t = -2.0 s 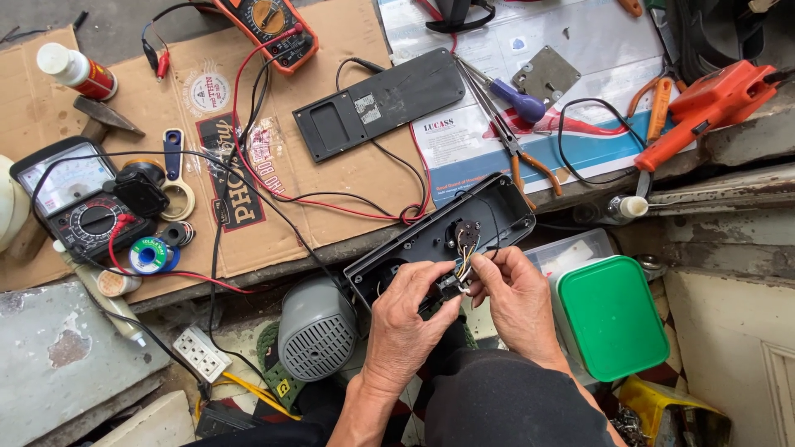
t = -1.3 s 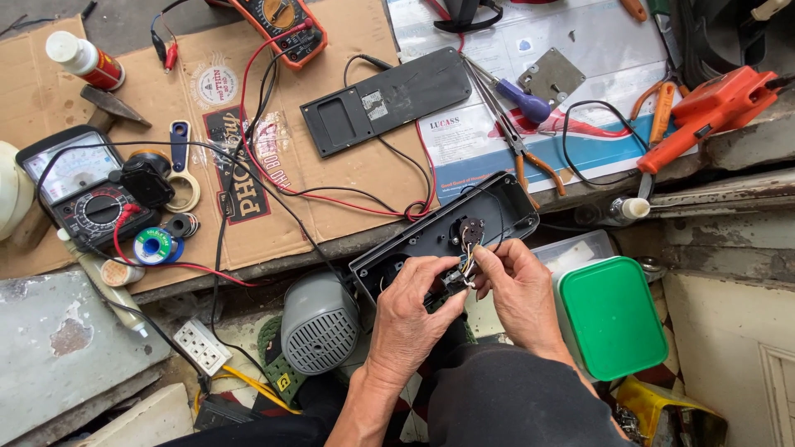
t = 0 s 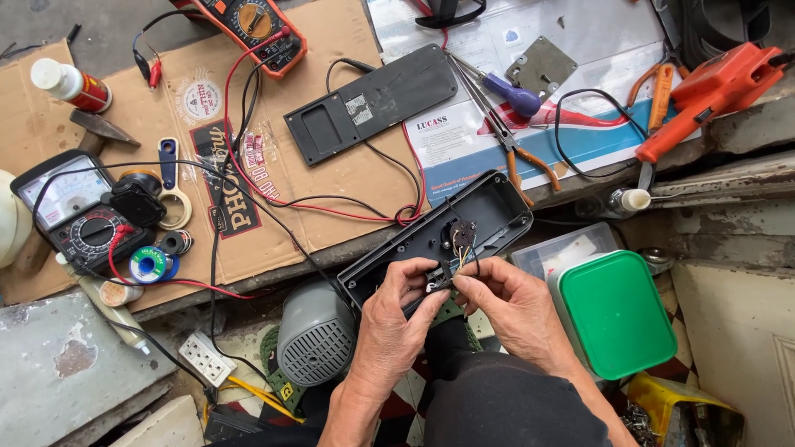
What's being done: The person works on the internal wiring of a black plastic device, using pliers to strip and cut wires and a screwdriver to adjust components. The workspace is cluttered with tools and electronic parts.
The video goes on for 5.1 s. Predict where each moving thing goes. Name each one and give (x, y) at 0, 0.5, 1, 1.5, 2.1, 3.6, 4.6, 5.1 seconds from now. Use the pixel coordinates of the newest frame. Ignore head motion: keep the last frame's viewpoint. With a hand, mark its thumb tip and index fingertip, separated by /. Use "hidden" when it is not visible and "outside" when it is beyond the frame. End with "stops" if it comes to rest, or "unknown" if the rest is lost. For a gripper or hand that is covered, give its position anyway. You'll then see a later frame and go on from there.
left hand: (446, 294)/(435, 267) (436, 301)/(434, 291) (424, 289)/(428, 284) (421, 290)/(428, 287) (431, 301)/(434, 294) (449, 297)/(430, 258) (435, 306)/(436, 268) (433, 307)/(432, 269)
right hand: (459, 282)/(453, 280) (462, 277)/(455, 271) (450, 286)/(449, 269) (449, 286)/(450, 264) (464, 271)/(463, 269) (462, 271)/(461, 262) (469, 261)/(465, 264) (467, 269)/(466, 265)

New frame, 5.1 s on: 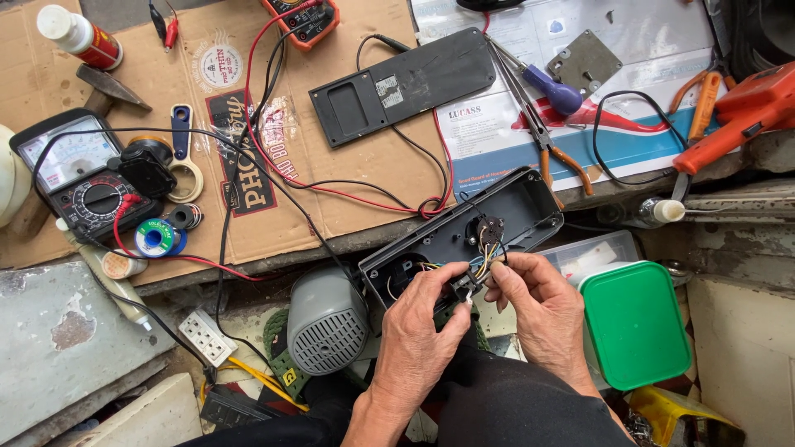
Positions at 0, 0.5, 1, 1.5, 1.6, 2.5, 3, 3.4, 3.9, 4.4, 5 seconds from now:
small black switch assembly with colored wires: (467, 282) (466, 280) (464, 280) (465, 277) (465, 277) (464, 279) (463, 278) (464, 278) (462, 274) (467, 277) (485, 279)
left hand: (461, 307)/(464, 267) (461, 303)/(463, 264) (465, 301)/(463, 263) (465, 299)/(463, 260) (464, 299)/(464, 259) (467, 299)/(460, 258) (466, 300)/(462, 262) (464, 303)/(461, 263) (468, 295)/(462, 253) (487, 299)/(469, 266) (496, 256)/(483, 257)
right hand: (497, 269)/(495, 264) (495, 268)/(492, 265) (485, 279)/(485, 265) (488, 274)/(491, 262) (489, 269)/(495, 260) (485, 273)/(487, 262) (487, 270)/(492, 263) (488, 272)/(490, 261) (486, 264)/(488, 257) (472, 237)/(474, 229) (512, 139)/(500, 140)

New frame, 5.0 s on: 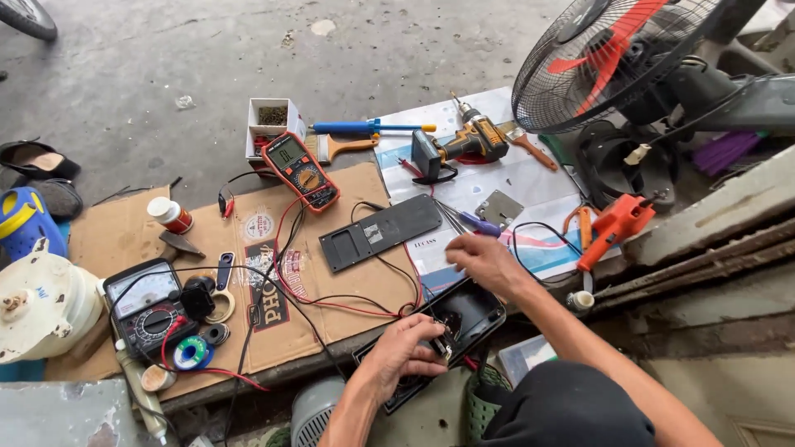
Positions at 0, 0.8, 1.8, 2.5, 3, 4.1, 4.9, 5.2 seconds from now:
long metal tweezers: (452, 220) (475, 194) (506, 342) (489, 331) (481, 321) (491, 340) (508, 326) (504, 330)
right hand: (447, 254)/(444, 257) (482, 217)/(486, 222) (477, 351)/(478, 336) (466, 345)/(469, 330) (462, 339)/(465, 329) (471, 352)/(468, 337) (478, 335)/(482, 332) (475, 343)/(479, 338)

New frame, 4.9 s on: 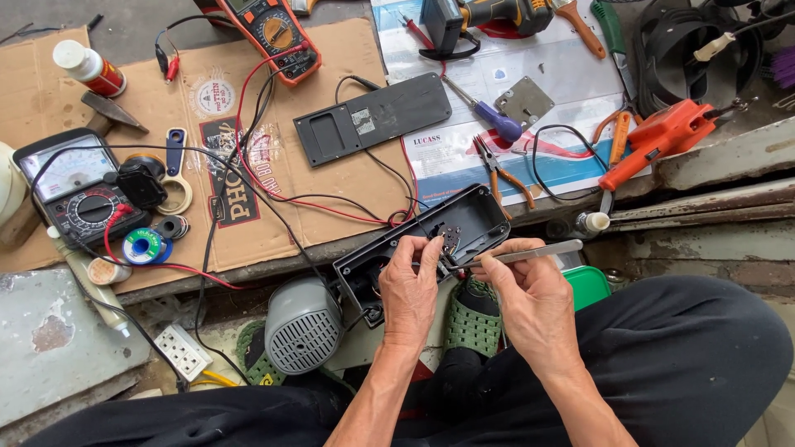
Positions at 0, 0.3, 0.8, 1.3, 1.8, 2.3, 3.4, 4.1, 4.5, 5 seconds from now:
small black switch assembly with colored wires: (445, 263) (446, 264) (445, 269) (447, 267) (447, 265) (443, 268) (426, 255) (414, 254) (420, 266) (441, 277)
long metal tweezers: (524, 255) (519, 258) (522, 263) (529, 266) (547, 261) (455, 233) (455, 224) (512, 241) (493, 264) (548, 273)
left hand: (439, 241)/(433, 258) (440, 243)/(434, 260) (449, 286)/(443, 254) (454, 281)/(435, 251) (450, 280)/(435, 251) (443, 285)/(433, 250) (427, 270)/(414, 241) (397, 249)/(403, 232) (426, 272)/(423, 245) (431, 294)/(447, 258)
right hand: (484, 260)/(489, 257) (480, 269)/(485, 263) (485, 268)/(492, 266) (489, 274)/(492, 269) (521, 259)/(508, 269) (439, 247)/(442, 252) (438, 235)/(440, 243) (504, 225)/(486, 244) (499, 235)/(471, 248) (501, 281)/(513, 270)

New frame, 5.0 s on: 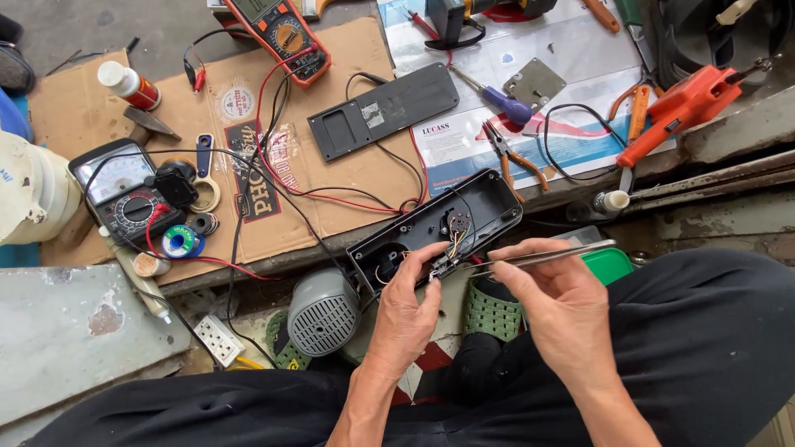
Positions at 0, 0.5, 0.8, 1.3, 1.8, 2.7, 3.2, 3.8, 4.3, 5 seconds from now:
long metal tweezers: (544, 257) (503, 263) (493, 264) (491, 260) (472, 255) (492, 247) (547, 225) (481, 251) (487, 251) (496, 246)
left hand: (433, 283)/(448, 247) (431, 288)/(446, 247) (446, 290)/(445, 245) (440, 288)/(443, 246) (442, 286)/(443, 242) (441, 284)/(440, 237) (440, 282)/(437, 238) (446, 284)/(435, 239) stops
right hand: (497, 267)/(509, 255) (465, 274)/(465, 265) (457, 276)/(455, 266) (458, 273)/(458, 264) (458, 269)/(447, 262) (458, 262)/(458, 250) (514, 223)/(502, 237) (453, 260)/(454, 264) (465, 253)/(470, 260) (471, 246)/(471, 254)

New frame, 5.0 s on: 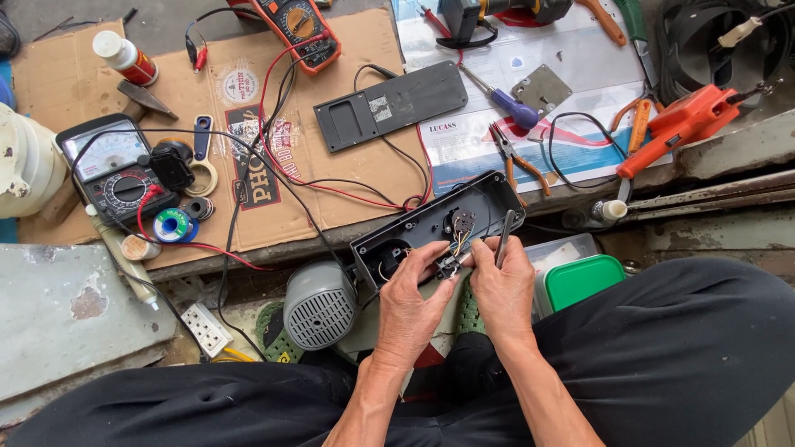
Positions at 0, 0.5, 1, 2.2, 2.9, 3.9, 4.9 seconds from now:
long metal tweezers: (503, 243) (506, 246) (513, 241) (515, 240) (499, 255) (479, 269) (486, 268)
left hand: (458, 279)/(447, 242) (456, 277)/(442, 242) (456, 277)/(441, 244) (456, 276)/(435, 242) (453, 274)/(429, 243) (448, 275)/(441, 256) (452, 277)/(446, 269)
right hand: (478, 242)/(477, 251) (473, 244)/(474, 248) (483, 241)/(482, 248) (484, 240)/(484, 249) (469, 251)/(470, 252) (450, 264)/(457, 258) (458, 248)/(463, 252)

